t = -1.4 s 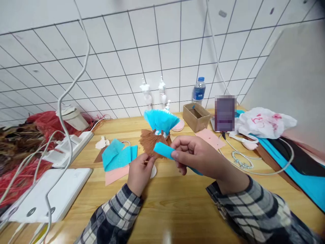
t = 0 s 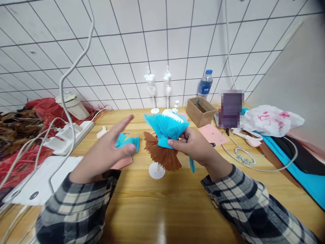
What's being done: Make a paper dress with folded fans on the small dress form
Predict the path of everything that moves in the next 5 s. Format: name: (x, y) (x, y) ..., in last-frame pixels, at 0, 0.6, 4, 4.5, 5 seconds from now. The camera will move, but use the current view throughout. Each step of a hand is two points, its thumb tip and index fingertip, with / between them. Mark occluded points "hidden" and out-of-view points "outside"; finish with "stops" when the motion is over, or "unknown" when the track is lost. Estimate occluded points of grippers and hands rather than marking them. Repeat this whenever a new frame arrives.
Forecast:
small dress form with blue and brown paper dress: (165, 142) (161, 147) (159, 181) (171, 146) (147, 144)
folded blue paper strip: (167, 143) (163, 150) (155, 183) (172, 144) (164, 169)
left hand: (140, 144)/(136, 120) (162, 151)/(166, 140) unknown
right hand: (167, 143)/(167, 137) (160, 150)/(168, 145) (166, 177)/(163, 176) (173, 145)/(173, 145) (190, 130)/(185, 146)

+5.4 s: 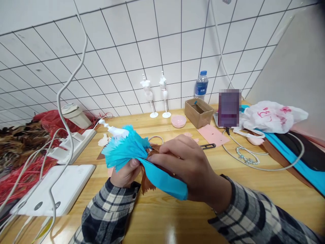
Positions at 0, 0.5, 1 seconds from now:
small dress form with blue and brown paper dress: (138, 155) (150, 154) (151, 152)
folded blue paper strip: (161, 178) (140, 181) (171, 164)
left hand: (137, 158)/(144, 144) (147, 156)/(151, 154) (153, 156)/(151, 147)
right hand: (157, 169)/(153, 164) (154, 162)/(162, 162) (178, 129)/(169, 159)

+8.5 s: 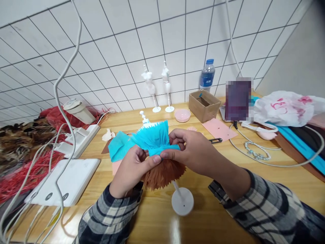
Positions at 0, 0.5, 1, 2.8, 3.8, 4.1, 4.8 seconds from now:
small dress form with blue and brown paper dress: (158, 152) (155, 151) (160, 156) (162, 151) (165, 143) (164, 145) (166, 152)
folded blue paper strip: (160, 151) (158, 150) (163, 156) (158, 151) (160, 143) (159, 146) (164, 150)
left hand: (161, 157)/(152, 161) (159, 154)/(153, 159) (158, 164)/(152, 165) unknown
right hand: (159, 154)/(168, 147) (163, 153)/(168, 147) (171, 155)/(174, 153) (158, 158)/(158, 146) (158, 150)/(166, 138) (156, 152)/(164, 144) (157, 153)/(167, 146)

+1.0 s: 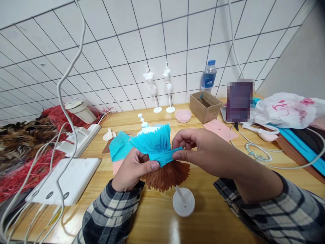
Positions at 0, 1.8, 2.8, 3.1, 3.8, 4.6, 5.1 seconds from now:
small dress form with blue and brown paper dress: (160, 156) (163, 151) (168, 143) (166, 146) (168, 152) (148, 145) (165, 162)
folded blue paper strip: (164, 157) (159, 151) (163, 144) (162, 146) (166, 151) (148, 143) (165, 158)
right hand: (172, 156)/(175, 153) (159, 158)/(159, 146) (159, 150)/(167, 139) (157, 152)/(165, 144) (158, 153)/(168, 146) (163, 149)/(164, 138) (186, 125)/(178, 112)

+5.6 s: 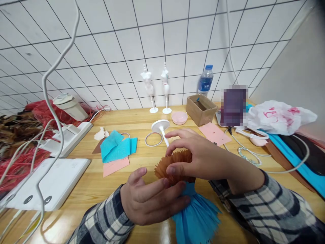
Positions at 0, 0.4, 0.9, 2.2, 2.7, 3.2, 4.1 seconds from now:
small dress form with blue and brown paper dress: (185, 190) (196, 197) (149, 135) (169, 155) stops
folded blue paper strip: (188, 189) (198, 199) (144, 139) (172, 153) stops
blue paper sheets: (118, 146) (118, 146) (118, 146) (118, 146) (108, 145) (111, 141) (113, 141)
left hand: (170, 193)/(183, 202) (181, 200)/(201, 210) (141, 145)/(136, 132) (120, 161)/(123, 156) (117, 162)/(120, 155) (114, 148)/(111, 141) (139, 145)/(147, 142)
right hand: (166, 171)/(168, 159) (176, 156)/(171, 150) (194, 140)/(193, 138) (202, 139)/(200, 138) (202, 140)/(201, 139) (204, 140)/(202, 138) (204, 138)/(202, 139)

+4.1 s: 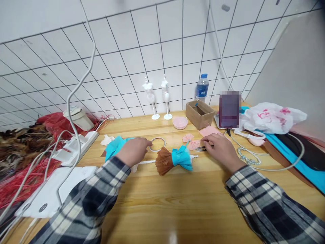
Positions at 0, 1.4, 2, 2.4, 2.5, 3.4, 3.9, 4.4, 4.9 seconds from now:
thin white tape roll: (157, 144) (169, 163) (167, 162) (168, 161) (168, 161) (164, 168) (124, 144) (129, 147) (129, 151)
small piece of white tape: hidden hidden hidden hidden hidden (180, 180) (183, 163) (182, 161) (174, 176)
left hand: (145, 150)/(151, 147) (174, 179)/(179, 177) (173, 177)/(179, 174) (172, 176)/(180, 174) (172, 176)/(180, 174) (168, 173)/(169, 176) (129, 148)/(128, 148) (134, 151)/(133, 150) (163, 170)/(166, 175)
right hand: (205, 141)/(203, 142) (183, 177)/(182, 159) (180, 171)/(183, 166) (181, 169)/(183, 163) (182, 168)/(188, 168) (187, 180)/(183, 183) (185, 161)/(184, 162) (185, 162)/(183, 159) (178, 174)/(170, 157)

